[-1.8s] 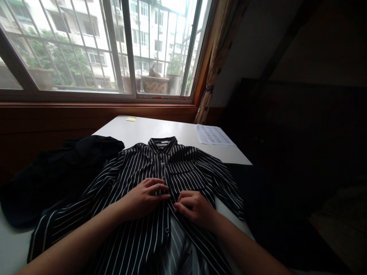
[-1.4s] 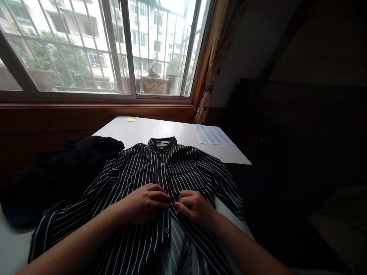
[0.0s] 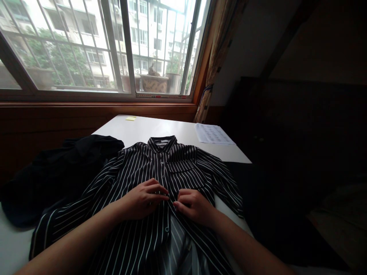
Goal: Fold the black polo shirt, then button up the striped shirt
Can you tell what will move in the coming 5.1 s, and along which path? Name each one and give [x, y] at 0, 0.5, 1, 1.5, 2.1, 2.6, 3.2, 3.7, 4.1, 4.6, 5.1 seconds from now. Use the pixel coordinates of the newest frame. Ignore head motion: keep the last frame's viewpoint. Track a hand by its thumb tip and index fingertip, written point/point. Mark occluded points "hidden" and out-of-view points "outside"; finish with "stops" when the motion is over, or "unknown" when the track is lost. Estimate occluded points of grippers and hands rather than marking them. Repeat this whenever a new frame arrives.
left hand: [159, 201]/[170, 201] [162, 207]/[173, 205] [161, 206]/[171, 204] [158, 205]/[167, 203] [161, 205]/[171, 203] [158, 205]/[167, 204] [160, 205]/[172, 204] [161, 205]/[171, 201] [162, 204]/[170, 199] [156, 196]/[168, 191] [157, 193]/[163, 193]
right hand: [175, 204]/[180, 212] [175, 205]/[179, 212] [175, 204]/[180, 212] [175, 205]/[181, 213] [175, 205]/[180, 212] [175, 205]/[180, 212] [175, 205]/[181, 212] [174, 205]/[180, 212] [175, 204]/[180, 211] [177, 199]/[178, 205] [175, 210]/[178, 210]

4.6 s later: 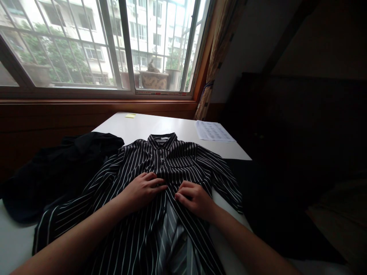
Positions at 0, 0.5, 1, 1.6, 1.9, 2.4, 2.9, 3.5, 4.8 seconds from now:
left hand: [157, 192]/[168, 188] [158, 190]/[163, 189] [158, 215]/[162, 208] [161, 211]/[158, 213] [160, 207]/[160, 206] [161, 204]/[155, 209] [161, 205]/[153, 213] [162, 207]/[153, 215] [163, 209]/[159, 211]
right hand: [177, 195]/[178, 201] [176, 206]/[178, 206] [176, 220]/[180, 211] [181, 209]/[182, 208] [182, 204]/[185, 204] [178, 205]/[181, 206] [175, 206]/[177, 207] [174, 205]/[175, 206] [168, 207]/[170, 201]

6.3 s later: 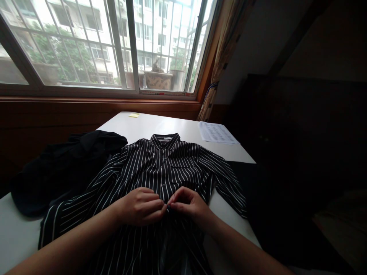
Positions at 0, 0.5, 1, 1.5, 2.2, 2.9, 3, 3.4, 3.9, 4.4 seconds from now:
right hand: [172, 206]/[174, 202] [171, 207]/[172, 204] [171, 207]/[171, 206] stops

